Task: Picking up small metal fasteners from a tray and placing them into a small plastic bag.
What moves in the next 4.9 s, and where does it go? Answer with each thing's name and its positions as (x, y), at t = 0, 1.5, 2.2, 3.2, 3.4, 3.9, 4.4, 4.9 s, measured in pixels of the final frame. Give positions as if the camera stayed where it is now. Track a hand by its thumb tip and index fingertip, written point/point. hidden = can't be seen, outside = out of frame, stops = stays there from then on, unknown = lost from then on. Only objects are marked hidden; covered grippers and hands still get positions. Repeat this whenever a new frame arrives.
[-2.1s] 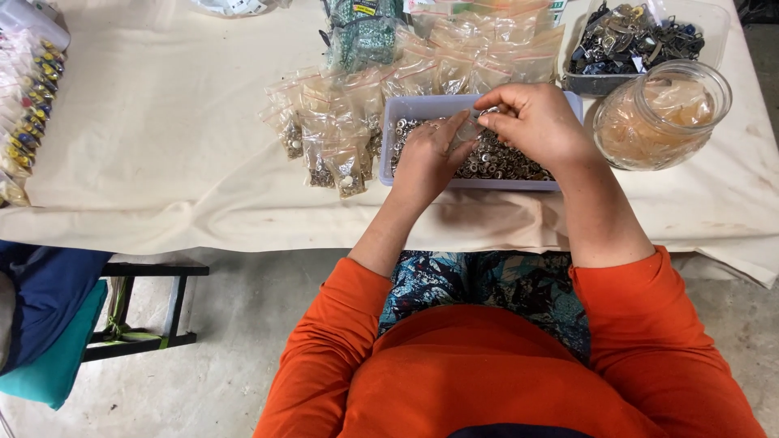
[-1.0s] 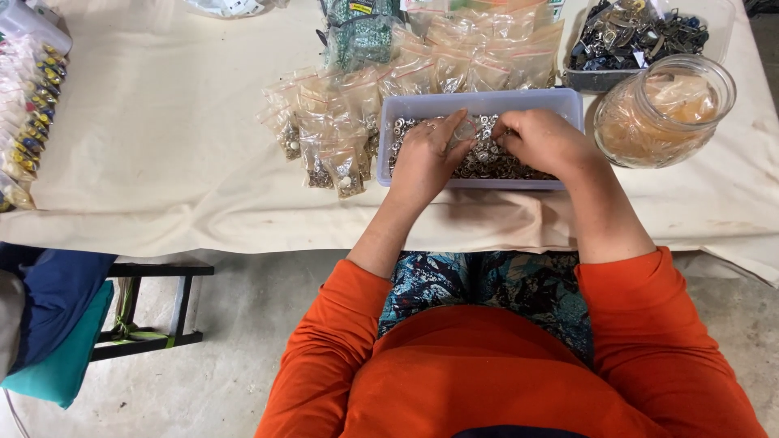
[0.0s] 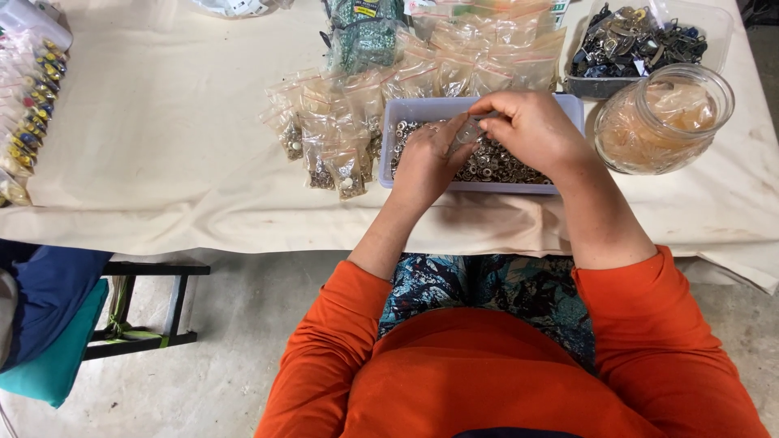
left hand: (473, 147)/(465, 116) (471, 143)/(464, 109) (469, 141)/(461, 107) (475, 142)/(467, 101) (473, 142)/(459, 98) stops
right hand: (487, 125)/(473, 117) (477, 124)/(467, 109) (477, 175)/(476, 151) (494, 154)/(496, 156) (503, 131)/(494, 131) (481, 103)/(476, 96) (478, 108)/(470, 102) (486, 150)/(483, 144)

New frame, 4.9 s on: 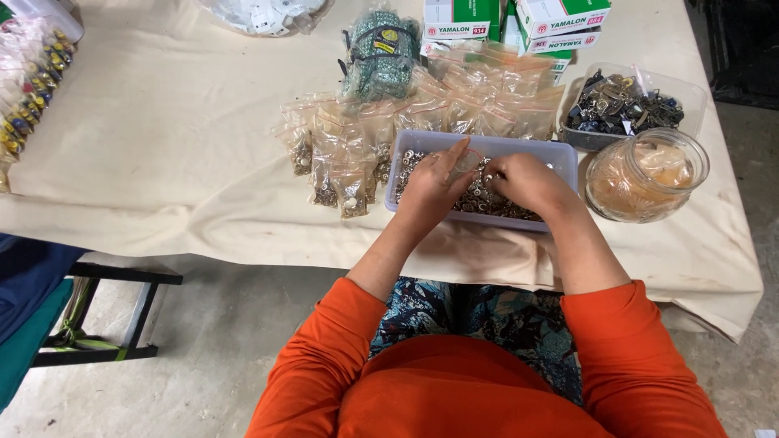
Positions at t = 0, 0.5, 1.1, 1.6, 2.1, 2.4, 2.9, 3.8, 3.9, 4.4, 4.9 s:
small silver metal fastener: hidden hidden hidden hidden (504, 149) (480, 144) (479, 151) hidden hidden hidden hidden
left hand: (473, 175)/(466, 139) (474, 176)/(466, 141) (475, 177)/(467, 141) (475, 176)/(467, 138) (472, 177)/(466, 140) (473, 176)/(465, 142) (474, 176)/(468, 140) (473, 176)/(467, 142) (474, 179)/(467, 142) (472, 178)/(466, 143) (485, 190)/(465, 128)
right hand: (489, 184)/(486, 178) (502, 158)/(498, 150) (481, 157)/(476, 144) (486, 209)/(495, 189) (510, 160)/(506, 151) (486, 155)/(483, 143) (484, 159)/(479, 147) (482, 208)/(486, 190) (488, 201)/(485, 196) (492, 159)/(487, 154) (484, 161)/(483, 157)

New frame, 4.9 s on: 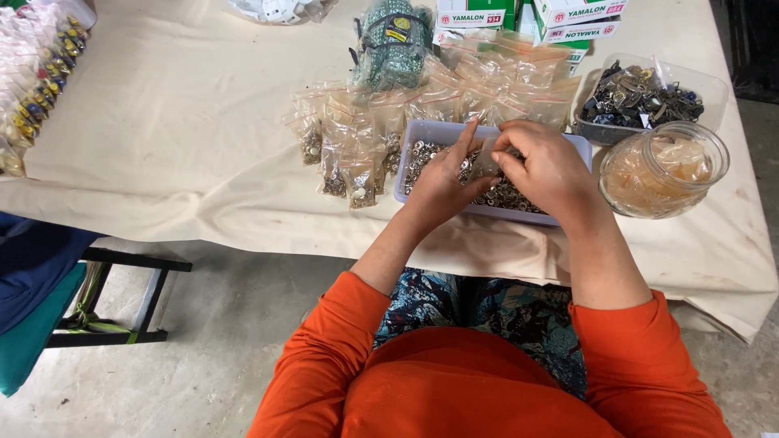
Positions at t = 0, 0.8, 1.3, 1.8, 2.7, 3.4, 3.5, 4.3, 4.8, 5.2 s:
small clear zip bag: (484, 158) (307, 151) (304, 147) (309, 147) stops
small clear zip bag: hidden hidden hidden hidden (615, 153) (503, 203) (498, 198) (500, 203) (501, 204) (498, 209)
left hand: (496, 183)/(479, 119) (318, 163)/(318, 153) (309, 161)/(291, 136) (304, 159)/(306, 142) (417, 177)/(386, 129) (474, 184)/(499, 156) (461, 177)/(480, 148) (462, 189)/(483, 172) (466, 186)/(487, 165) (507, 213)/(517, 196)
right hand: (497, 153)/(497, 149) (535, 222)/(534, 200) (622, 215)/(625, 188) (700, 160)/(703, 132) (664, 181)/(678, 181) (542, 209)/(546, 206) (567, 205)/(562, 201) (510, 225)/(494, 237) (517, 227)/(501, 231) (547, 217)/(556, 190)

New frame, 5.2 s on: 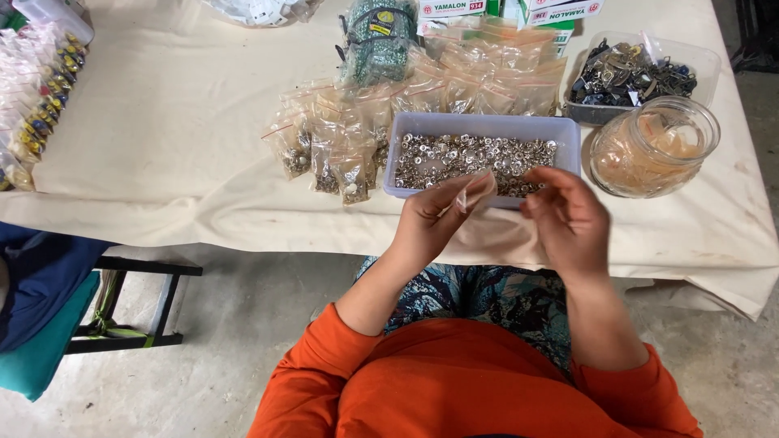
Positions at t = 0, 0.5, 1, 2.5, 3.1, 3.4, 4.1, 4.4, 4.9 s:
small clear zip bag: (476, 193) (481, 236) (463, 270) (474, 274) (441, 154) (467, 146) stops
left hand: (484, 196)/(494, 179) (482, 242)/(498, 218) (478, 243)/(499, 242) (458, 292)/(484, 264) (456, 184)/(445, 133) (479, 169)/(471, 127) stops
right hand: (528, 200)/(535, 171) (490, 243)/(491, 236) (480, 261)/(472, 251) (470, 148)/(451, 139) (499, 163)/(493, 159) (515, 148)/(509, 136) (494, 132)/(485, 126) (487, 190)/(481, 165) (517, 142)/(509, 135)

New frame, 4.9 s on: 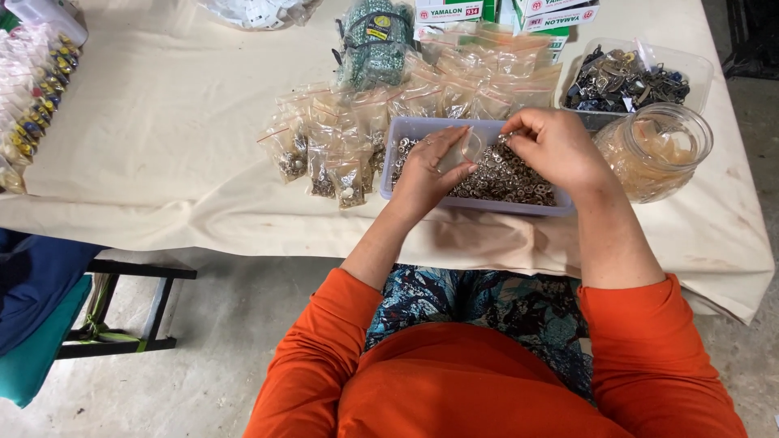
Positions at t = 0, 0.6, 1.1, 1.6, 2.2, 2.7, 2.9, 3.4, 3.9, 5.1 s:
right hand: (516, 148)/(507, 142) (486, 141)/(475, 129) (491, 199)/(489, 165) (510, 154)/(504, 152) (489, 132)/(477, 130) (492, 136)/(485, 138) (516, 171)/(522, 162) (507, 168)/(503, 164) (495, 139)/(482, 131) (481, 182)/(477, 170)

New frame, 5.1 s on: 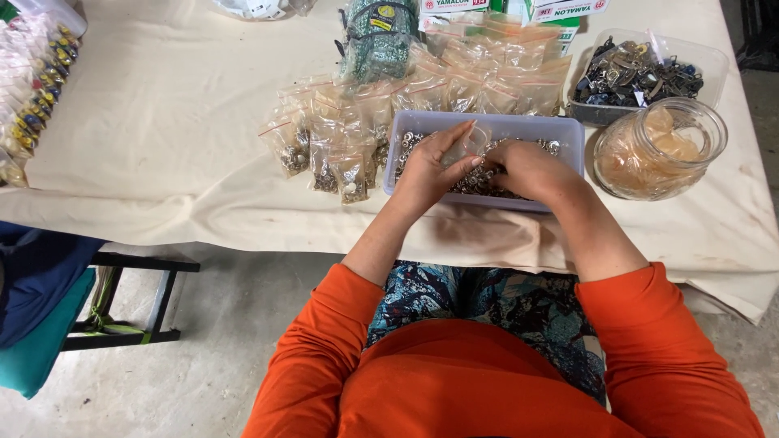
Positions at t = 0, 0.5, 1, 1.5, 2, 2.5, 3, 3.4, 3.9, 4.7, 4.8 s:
right hand: (487, 179)/(482, 166) (510, 144)/(497, 137) (503, 196)/(521, 175) (506, 158)/(500, 154) (506, 141)/(494, 135) (496, 134)/(486, 129) (508, 144)/(496, 139) (507, 160)/(497, 158) (511, 133)/(500, 130) (491, 135)/(481, 129) (507, 136)/(499, 132)

